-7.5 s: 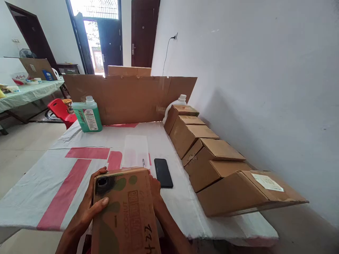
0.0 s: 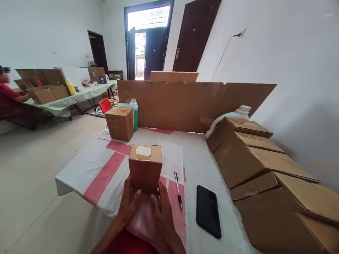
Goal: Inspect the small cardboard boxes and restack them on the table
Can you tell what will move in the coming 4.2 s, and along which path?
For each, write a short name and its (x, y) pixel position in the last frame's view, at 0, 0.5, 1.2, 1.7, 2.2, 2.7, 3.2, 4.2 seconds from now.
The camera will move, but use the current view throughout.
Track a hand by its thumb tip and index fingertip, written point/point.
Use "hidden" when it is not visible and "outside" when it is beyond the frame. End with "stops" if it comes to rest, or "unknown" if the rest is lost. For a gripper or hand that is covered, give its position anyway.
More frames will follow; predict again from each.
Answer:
narrow box with white label: (145, 168) (151, 169) (149, 170) (152, 161) (144, 140) (151, 169) (153, 212) (168, 228)
black and clear pen: (178, 191) (178, 191) (178, 191) (178, 191) (178, 191) (178, 191) (178, 191) (221, 204)
left hand: (139, 190)/(132, 176) (137, 198)/(132, 181) (149, 201)/(142, 178) (144, 177)/(136, 155) (139, 151)/(135, 140) (140, 162)/(144, 157) (143, 175)/(143, 162) (169, 204)/(168, 174)

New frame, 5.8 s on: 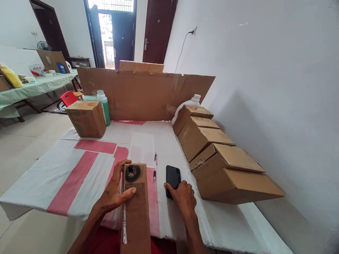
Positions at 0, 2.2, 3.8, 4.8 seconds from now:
narrow box with white label: (136, 210) hidden (106, 201) (77, 131)
black smartphone: (173, 181) (147, 199) (177, 184) (177, 184)
right hand: (169, 183)/(182, 184) (159, 186)/(136, 188) (122, 217)/(123, 182) (94, 152)/(93, 146)

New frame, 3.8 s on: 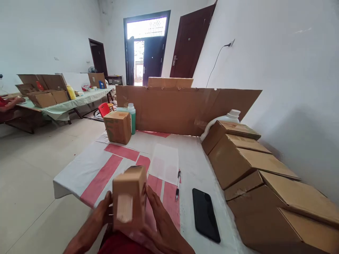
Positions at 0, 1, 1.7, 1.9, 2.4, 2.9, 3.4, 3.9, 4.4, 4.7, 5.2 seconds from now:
narrow box with white label: (130, 200) (111, 135) (114, 131) stops
flat small cardboard box: (286, 231) (286, 231) (286, 231) (286, 231) (291, 238) (183, 178) (148, 172) (149, 166) (152, 165) (151, 163) (151, 188)
right hand: (141, 223)/(145, 188) (122, 154)/(121, 150) (156, 183)/(153, 181) (233, 212)/(246, 204) outside (195, 202)/(196, 191) (161, 183)/(160, 177) (166, 177)/(160, 174) (173, 179)/(166, 174) (158, 180)/(165, 162) (164, 180)/(157, 179)

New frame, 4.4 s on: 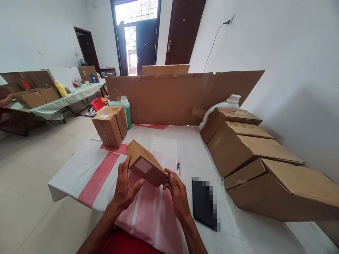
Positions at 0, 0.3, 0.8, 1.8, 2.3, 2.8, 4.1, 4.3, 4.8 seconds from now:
flat small cardboard box: (147, 164) (144, 163) (148, 189) (153, 227) (151, 229) (152, 225) stops
black smartphone: (204, 204) (204, 204) (204, 204) (204, 204) (204, 204) (204, 204) (159, 226) (146, 229) (148, 222)
black and clear pen: (179, 169) (179, 169) (179, 169) (207, 180) (177, 192) (177, 171) (176, 175) stops
left hand: (141, 178)/(130, 157) (122, 160)/(129, 156) (138, 174)/(129, 157) (147, 215)/(136, 175) (147, 217)/(137, 176) (145, 210)/(133, 177) (150, 217)/(138, 179) unknown
right hand: (171, 174)/(164, 170) (155, 178)/(162, 158) (162, 177)/(155, 175) (189, 176)/(186, 182) (161, 197)/(159, 202) (176, 180)/(177, 182) (171, 209)/(144, 219) (156, 210)/(129, 223) (160, 209)/(137, 211)

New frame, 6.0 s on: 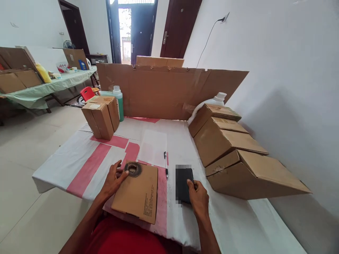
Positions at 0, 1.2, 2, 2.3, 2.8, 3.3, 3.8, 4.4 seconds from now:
flat small cardboard box: (137, 192) (95, 148) (93, 133) stops
taped cardboard box with loose flap: (250, 175) (250, 175) (250, 175) (250, 175) (250, 175) (305, 185) (171, 154) (137, 155)
left hand: (128, 169)/(122, 161) (78, 149)/(78, 145) unknown
right hand: (188, 179)/(187, 183) (102, 152)/(104, 142) (114, 155)/(114, 148) (145, 170)/(142, 169) (303, 212)/(298, 212) (301, 201)/(273, 183) (182, 183)/(187, 167) (150, 175)/(150, 166)

